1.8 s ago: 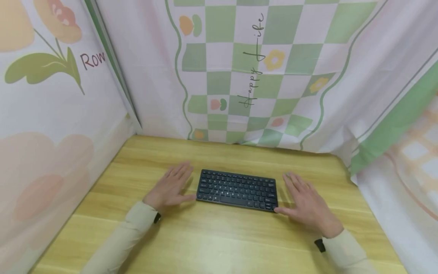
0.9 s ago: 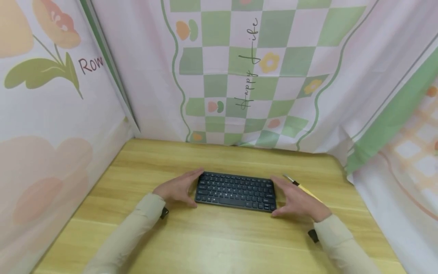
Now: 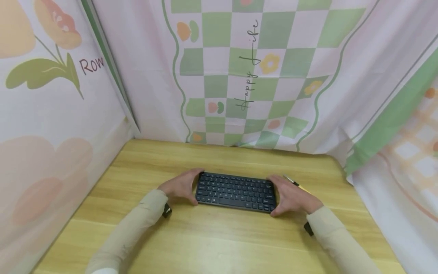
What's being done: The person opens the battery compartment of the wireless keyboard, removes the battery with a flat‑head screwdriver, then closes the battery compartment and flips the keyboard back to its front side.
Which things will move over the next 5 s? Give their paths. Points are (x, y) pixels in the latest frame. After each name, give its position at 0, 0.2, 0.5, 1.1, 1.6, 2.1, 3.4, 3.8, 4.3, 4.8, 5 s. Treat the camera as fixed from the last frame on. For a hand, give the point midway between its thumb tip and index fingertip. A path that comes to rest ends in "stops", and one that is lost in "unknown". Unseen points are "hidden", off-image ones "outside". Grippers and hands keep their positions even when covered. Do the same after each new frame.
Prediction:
black wireless keyboard: (236, 192) (235, 191) (234, 183) (219, 158) (229, 157) (236, 157) (272, 178) (273, 187) (269, 186) (239, 180) (230, 180)
black battery cover: hidden hidden hidden hidden hidden hidden (299, 160) (298, 175) (295, 174) (263, 168) (254, 169)
left hand: (210, 187) (210, 184) (210, 172) (215, 131) (237, 126) (248, 129) (241, 174) (245, 180) (244, 179) (217, 175) (208, 176)
right hand: (278, 195) (277, 196) (279, 189) (276, 173) (262, 140) (249, 126) (316, 173) (318, 188) (314, 188) (281, 179) (271, 179)

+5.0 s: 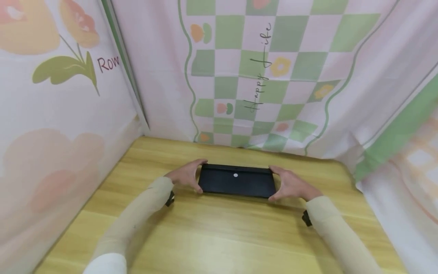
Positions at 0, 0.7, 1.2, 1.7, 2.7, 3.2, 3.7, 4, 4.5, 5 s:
right hand: (278, 182) (275, 186) (274, 176) (266, 174) (264, 173) (266, 173) (272, 173) (274, 170) (283, 168) (282, 169)

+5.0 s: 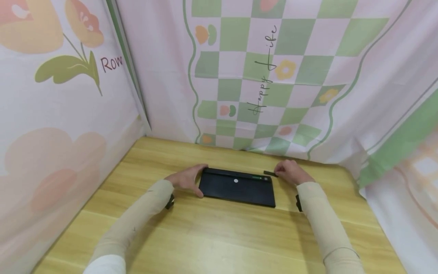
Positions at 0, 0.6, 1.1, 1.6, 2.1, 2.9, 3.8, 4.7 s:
yellow-handled screwdriver: (317, 204) (317, 204) (317, 204) (311, 200) (312, 198) (315, 194) (286, 176) (273, 172)
right hand: (285, 173) (306, 185) (322, 200) (321, 204) (323, 202) (326, 196) (295, 177) (285, 170)

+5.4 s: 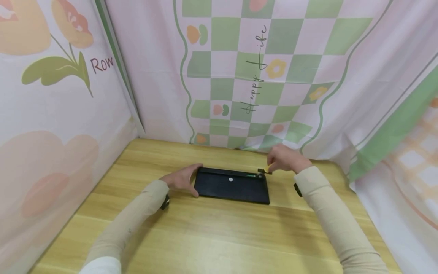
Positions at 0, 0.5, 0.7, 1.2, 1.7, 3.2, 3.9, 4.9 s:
yellow-handled screwdriver: (270, 167) (273, 169) (273, 169) (280, 173) (301, 175) (301, 195) stops
right hand: (280, 170) (282, 171) (283, 172) (291, 173) (309, 177) (310, 196) (289, 181) (264, 177)

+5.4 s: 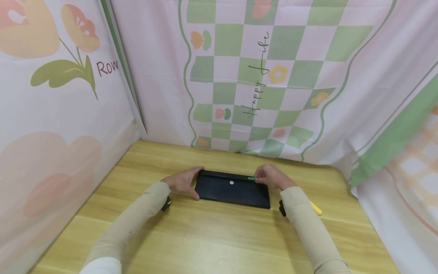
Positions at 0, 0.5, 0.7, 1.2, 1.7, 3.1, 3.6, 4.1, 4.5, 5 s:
green battery: (253, 179) (262, 173) (271, 172) (287, 178) (287, 179) hidden hidden hidden hidden hidden
right hand: (265, 180) (275, 175) (284, 173) (298, 179) (300, 181) (280, 176) (277, 175) (274, 176) (275, 174) (272, 173)

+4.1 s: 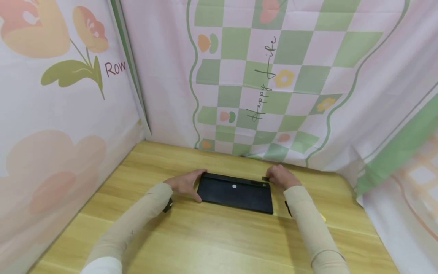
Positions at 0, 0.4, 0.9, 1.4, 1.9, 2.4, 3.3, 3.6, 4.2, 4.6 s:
black battery cover: (267, 179) (268, 179) (266, 179) (260, 182) stops
right hand: (278, 181) (279, 178) (275, 178) (266, 180) (266, 180) (266, 184) (269, 186) (278, 191) (277, 198) (276, 198)

